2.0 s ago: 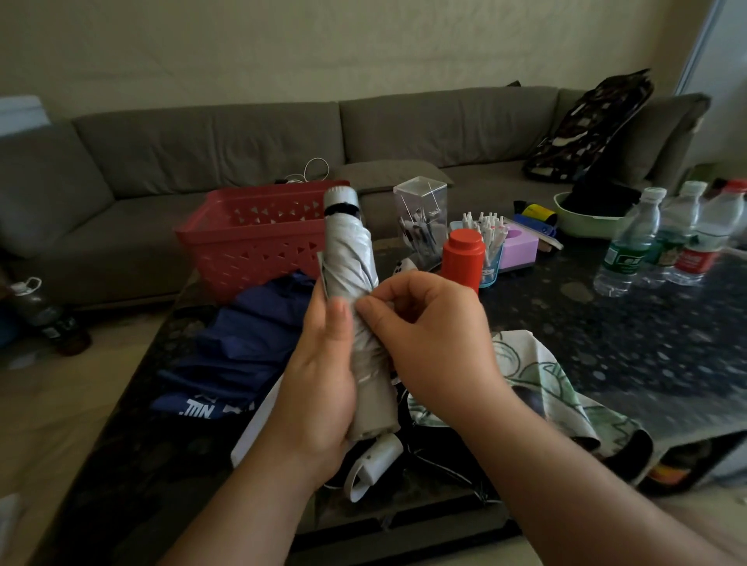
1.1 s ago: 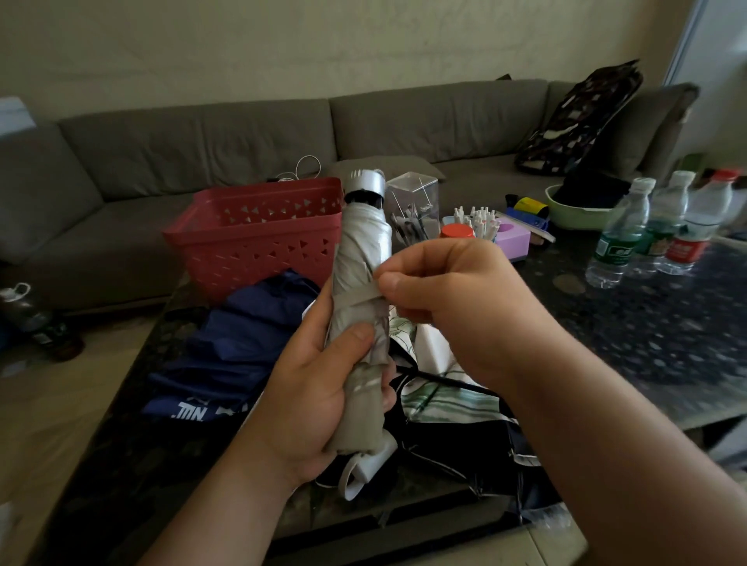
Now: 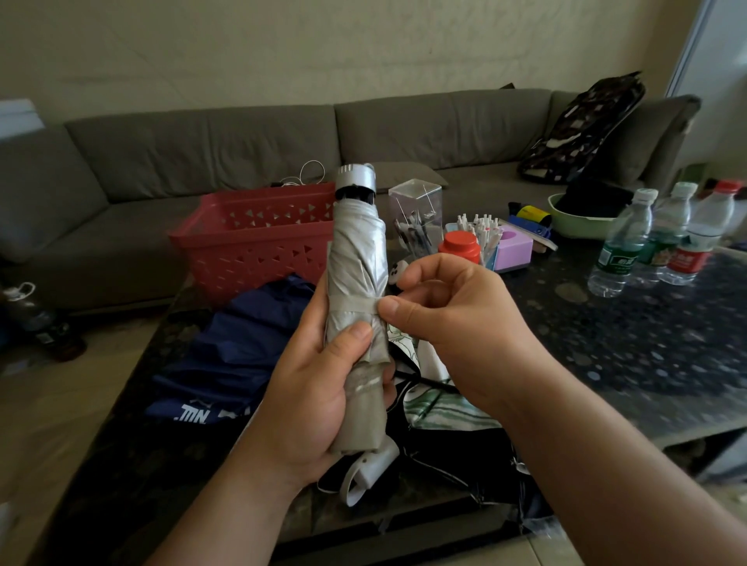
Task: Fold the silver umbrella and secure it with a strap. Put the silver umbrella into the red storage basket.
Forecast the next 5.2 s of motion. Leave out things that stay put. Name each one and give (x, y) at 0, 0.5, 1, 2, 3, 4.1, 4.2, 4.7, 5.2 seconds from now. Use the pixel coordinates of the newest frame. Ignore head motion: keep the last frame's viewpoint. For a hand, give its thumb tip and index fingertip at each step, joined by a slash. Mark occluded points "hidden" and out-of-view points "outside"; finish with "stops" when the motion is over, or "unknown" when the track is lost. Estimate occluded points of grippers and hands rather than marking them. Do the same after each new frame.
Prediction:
silver folding umbrella: (357, 313) (373, 327) (387, 314) (407, 313) (418, 324) (447, 318) (446, 319) (441, 317) (431, 313)
left hand: (375, 331)/(370, 261) (399, 352)/(417, 296) (395, 326)/(386, 259) (405, 358)/(376, 272) (421, 380)/(371, 264) (419, 359)/(426, 355) (421, 349)/(431, 345) (433, 359)/(438, 332) (381, 355)/(395, 312)
right hand: (377, 308)/(399, 291) (378, 319)/(357, 291) (387, 301)/(379, 281) (413, 246)/(421, 252) (396, 263)/(408, 265) (427, 239)/(430, 208) (427, 241)/(432, 213) (417, 257)/(432, 235) (488, 214)/(521, 188)

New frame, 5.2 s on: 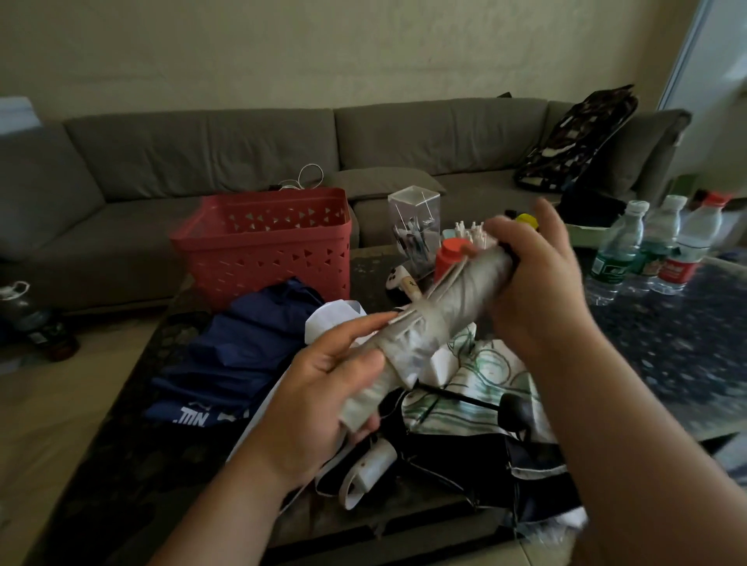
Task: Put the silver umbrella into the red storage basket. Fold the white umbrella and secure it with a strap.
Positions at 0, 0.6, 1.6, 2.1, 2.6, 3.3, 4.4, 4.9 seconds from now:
silver folding umbrella: (432, 321) (320, 270) hidden hidden hidden hidden hidden hidden
white umbrella with black lining and ball handle: (330, 327) (330, 327) (330, 327) (330, 327) (328, 432) (326, 412) (312, 368) (305, 318)
left hand: (384, 362)/(398, 320) (227, 253)/(227, 244) (221, 229)/(231, 237) (278, 320)/(296, 304) (330, 392)/(351, 365) (309, 381)/(330, 361) (283, 321)/(291, 309) (264, 283)/(264, 288)
right hand: (487, 226)/(519, 201) (409, 261)/(405, 258) (314, 222)/(328, 244) (322, 316)/(308, 289) (369, 357)/(353, 324) (425, 394)/(425, 377) (350, 327)/(348, 317) (346, 283)/(333, 265)

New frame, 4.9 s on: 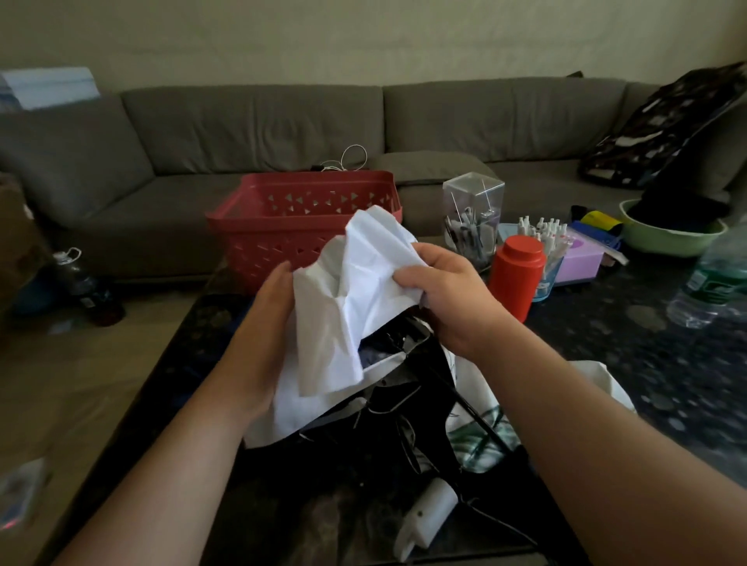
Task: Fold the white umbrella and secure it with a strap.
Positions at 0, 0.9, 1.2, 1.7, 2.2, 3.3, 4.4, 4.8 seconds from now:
white umbrella with black lining and ball handle: (348, 321) (379, 312) (424, 257) outside (493, 223) (350, 293) (290, 307) (240, 283)
left hand: (305, 277)/(302, 279) (340, 308)/(325, 301) (343, 269)/(318, 199) (353, 183)/(343, 84) (501, 420)/(473, 383) (285, 236)/(300, 232) unknown
right hand: (397, 282)/(384, 260) (368, 355)/(364, 301) (395, 288)/(396, 263) (514, 89)/(531, 52) (471, 228)/(471, 226) (371, 270)/(389, 191) (330, 302)/(299, 304) (344, 328)/(332, 282)

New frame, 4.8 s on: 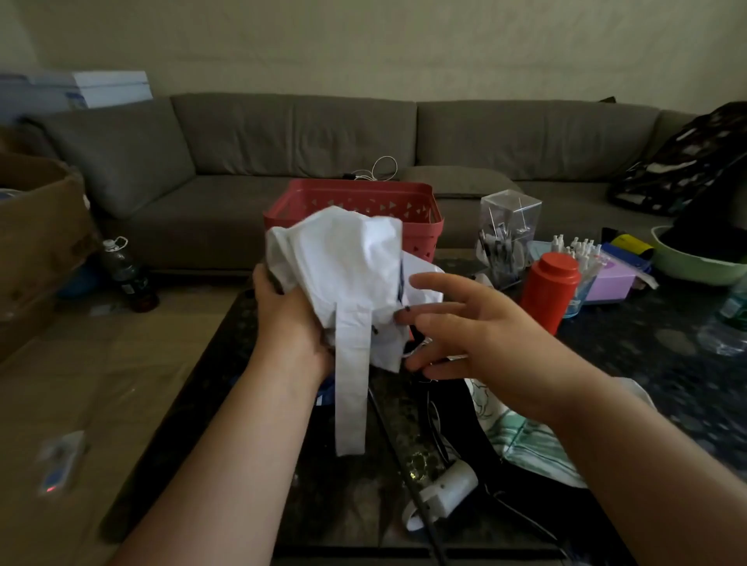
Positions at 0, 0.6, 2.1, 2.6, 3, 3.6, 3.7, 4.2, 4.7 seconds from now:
white umbrella with black lining and ball handle: (323, 276) (266, 254) (431, 337) (421, 314) (464, 308) (488, 280) (486, 276) (480, 290) (515, 280)
right hand: (413, 320)/(402, 279) (528, 289)/(511, 280) (519, 327)/(504, 315) (490, 294)/(475, 326) (430, 306)/(419, 329) (548, 247)/(469, 266) (547, 243)/(472, 267) (527, 259)/(495, 285) (487, 289)/(475, 302)

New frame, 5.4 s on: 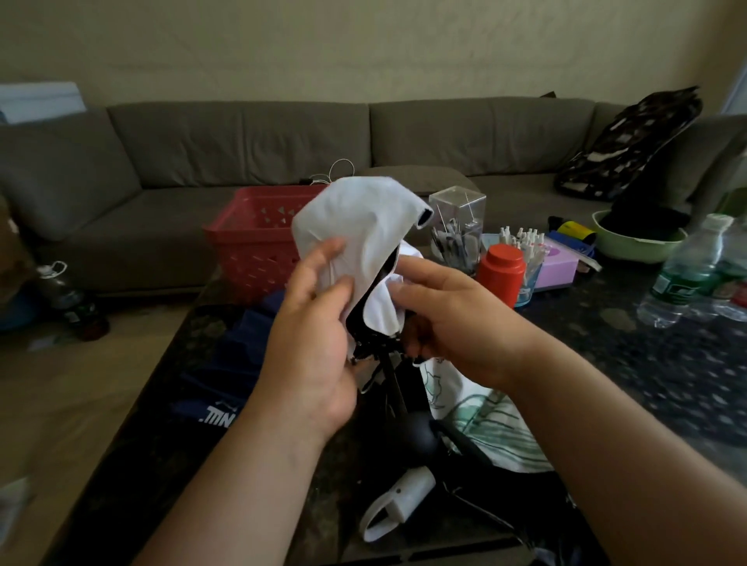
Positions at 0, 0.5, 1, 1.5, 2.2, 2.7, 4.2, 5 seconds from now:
white umbrella with black lining and ball handle: (362, 268) (354, 285) (301, 298) (309, 289) (323, 282) (325, 278) (312, 278) (345, 337)
left hand: (350, 281)/(352, 238) (360, 281)/(299, 250) (307, 294)/(231, 296) (308, 287)/(245, 267) (316, 280)/(268, 261) (313, 278)/(268, 252) (360, 275)/(244, 248) (368, 298)/(350, 316)
right hand: (386, 289)/(361, 280) (388, 331)/(359, 272) (364, 393)/(354, 342) (389, 331)/(381, 311) (354, 338)/(349, 343) (386, 289)/(384, 289) (344, 343)/(348, 333) (406, 299)/(382, 269)

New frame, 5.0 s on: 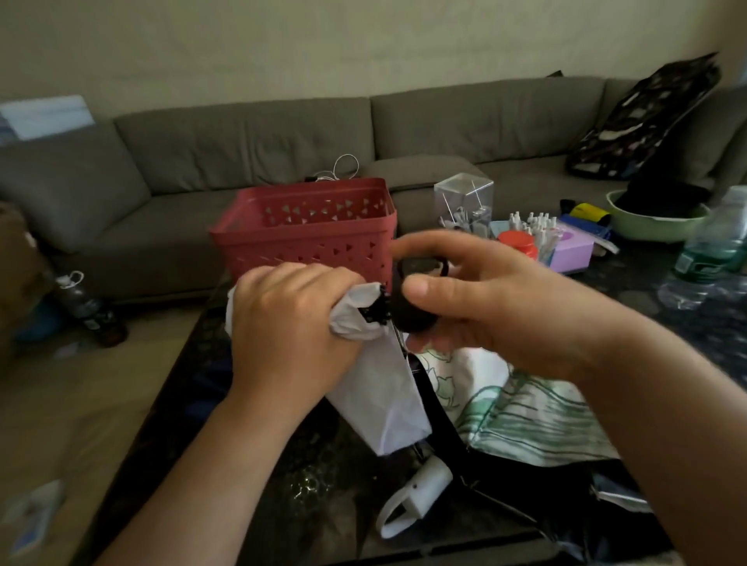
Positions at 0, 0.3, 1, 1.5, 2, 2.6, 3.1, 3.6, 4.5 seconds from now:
white umbrella with black lining and ball handle: (350, 333) (351, 335) (386, 314) (395, 293) (388, 285) (388, 283) (391, 286) (398, 334) (396, 345)
left hand: (373, 291)/(355, 311) (378, 313)/(336, 331) (395, 284)/(380, 307) (410, 270)/(378, 294) (401, 260)/(364, 278) (421, 253)/(375, 263) (415, 252)/(372, 270) (392, 308)/(375, 328) (383, 320)/(370, 335)
right hand: (410, 289)/(385, 260) (410, 320)/(379, 266) (397, 296)/(410, 297) (417, 258)/(414, 269) (390, 273)/(407, 297) (406, 263)/(408, 276) (416, 256)/(403, 283) (430, 284)/(410, 232) (409, 324)/(400, 265)

